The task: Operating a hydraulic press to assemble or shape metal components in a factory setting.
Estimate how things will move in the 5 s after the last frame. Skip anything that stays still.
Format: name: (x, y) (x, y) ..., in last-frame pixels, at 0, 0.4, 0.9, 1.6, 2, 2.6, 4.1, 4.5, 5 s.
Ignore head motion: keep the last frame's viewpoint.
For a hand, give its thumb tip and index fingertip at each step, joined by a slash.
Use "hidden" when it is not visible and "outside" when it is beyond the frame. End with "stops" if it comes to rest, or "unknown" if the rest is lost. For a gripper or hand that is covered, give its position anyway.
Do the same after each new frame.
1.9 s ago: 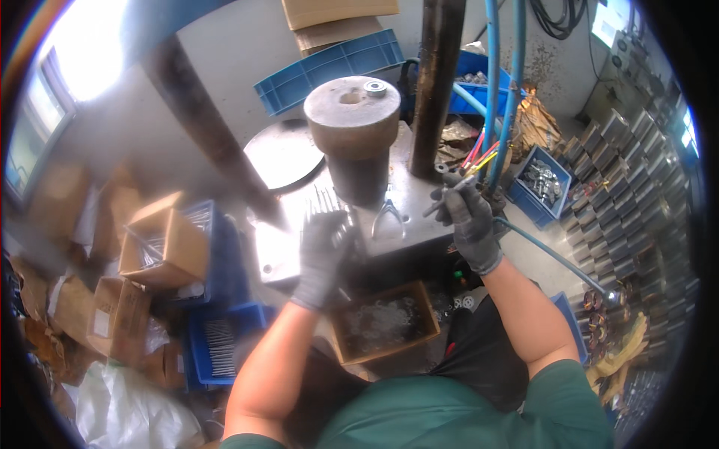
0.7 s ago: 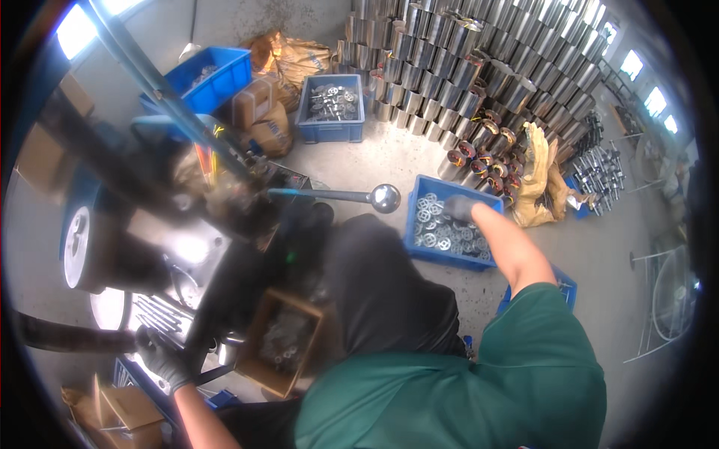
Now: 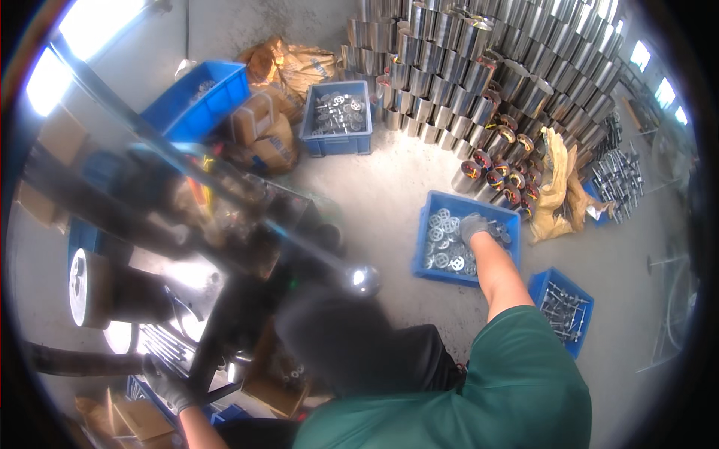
perforated metal disc: hidden hidden hidden (426, 248) (166, 373) (74, 291) (72, 309) (80, 270) (74, 277)
small metal hub ring: (89, 253) (89, 253) (89, 253) (89, 253) (89, 253) hidden hidden (90, 263) (84, 276)
steel shaft with gear: hidden hidden hidden hidden hidden (220, 319) (253, 313) (258, 306) (253, 312)
steel sleeve tube: hidden hidden (178, 340) (178, 340) (178, 340) (178, 340) (197, 310) (205, 300) (202, 306)
left hand: (152, 356)/(147, 354) (154, 359)/(150, 356) (165, 357)/(159, 354) (177, 348)/(165, 342) (244, 367)/(232, 338) (239, 331)/(231, 314) (250, 311)/(256, 307) (254, 305)/(251, 300) (247, 312)/(239, 303)
right hand: (465, 229)/(464, 228) (454, 232)/(455, 229) (449, 231)/(460, 221) (443, 246)/(431, 241) (211, 375)/(183, 323) (87, 278)/(76, 255) (91, 287)/(82, 263) (86, 256)/(91, 233) (92, 254)/(88, 232)

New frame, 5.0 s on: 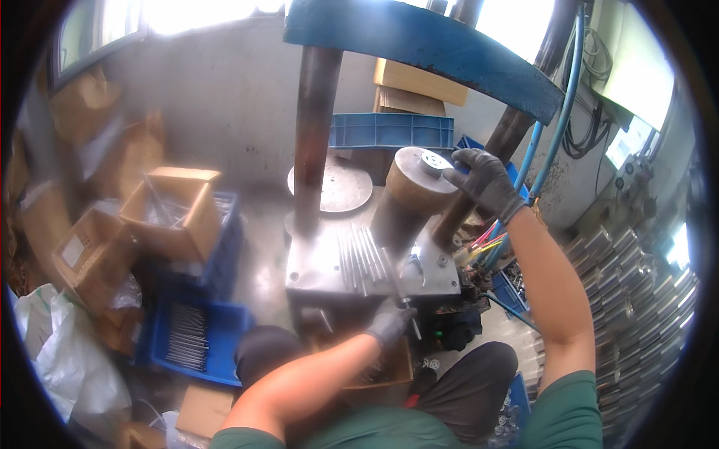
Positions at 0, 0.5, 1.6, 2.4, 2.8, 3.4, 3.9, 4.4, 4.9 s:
press lever with ball knob: (511, 312) (527, 324) (532, 272) (531, 274) (531, 275) (513, 341) (508, 337) stops
steel shaft with gear: (410, 314) (399, 312) (389, 139) (403, 131) (419, 131) (426, 135) stops
steel sleeve tube: (392, 272) (398, 269) (335, 86) (372, 73) (417, 78) (427, 83) (426, 82) (429, 88) (428, 90)
left hand: (411, 311)/(406, 300) (403, 316)/(403, 295) (395, 131)/(386, 114) (411, 129)/(408, 110) (425, 133)/(426, 118) (435, 141)/(430, 139) (433, 139)/(424, 136) stops
right hand: (447, 174)/(453, 162) (543, 353)/(546, 341) (550, 224)/(549, 225) (550, 223)/(551, 223) (552, 226)/(553, 227) (510, 394)/(514, 390) (509, 388)/(518, 388) (519, 382)/(521, 376) (517, 385)/(517, 381)

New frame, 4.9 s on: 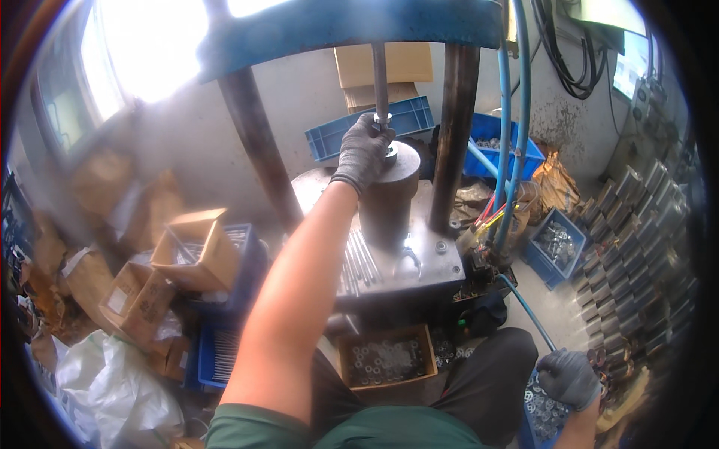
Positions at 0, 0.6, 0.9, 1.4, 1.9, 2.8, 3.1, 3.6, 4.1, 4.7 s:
press lever with ball knob: (531, 315) (534, 313) (533, 312) (533, 310) (535, 307) (544, 247) (550, 257) (535, 298) (544, 300) (544, 300)
perforated metal disc: (391, 149) (391, 149) (391, 149) (391, 149) (391, 149) (385, 154) (398, 239) (407, 341) (407, 341) (326, 251)
steel shaft with gear: (384, 127) (387, 139) (387, 142) (387, 143) (388, 142) hidden hidden (406, 324) (407, 325) (307, 244)
steel sleeve tube: (381, 79) (382, 82) (382, 85) (382, 87) (384, 86) (384, 93) (453, 240) (404, 277) (398, 270) (390, 270)
left hand: (391, 129)/(384, 124) (387, 117)/(388, 123) (387, 120)/(389, 129) (387, 123)/(389, 129) (389, 122)/(390, 128) (387, 130)/(385, 123) (425, 220)/(423, 198) (406, 300)/(413, 313) (405, 302)/(414, 315) (298, 234)/(301, 236)
right hand: (542, 374)/(542, 369) (547, 373)/(544, 363) (546, 366)/(545, 353) (548, 367)/(546, 356) (559, 347)/(556, 336) (564, 177)/(565, 174) (576, 199)/(578, 195) (566, 306)/(566, 295) (502, 330)/(501, 310) (465, 313)/(461, 306)

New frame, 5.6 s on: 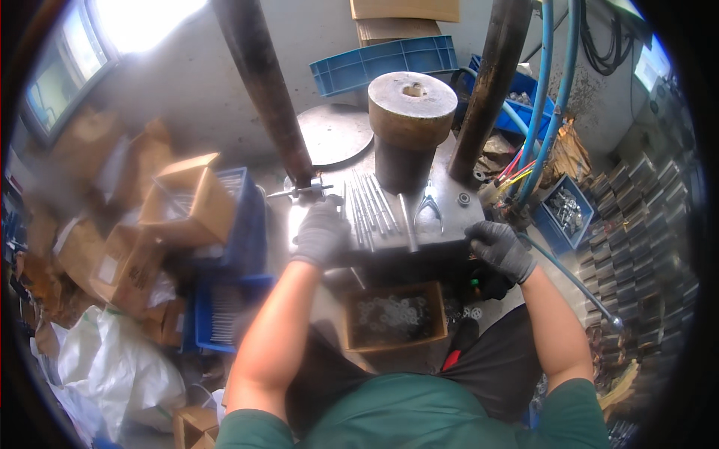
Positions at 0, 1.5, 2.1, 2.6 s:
left hand: (348, 221)/(340, 207) (358, 167)/(352, 165) (362, 169)/(356, 168) (359, 173)/(355, 168)
right hand: (474, 242)/(469, 234) (391, 321)/(395, 318) (392, 322)/(386, 317) (397, 325)/(394, 321)

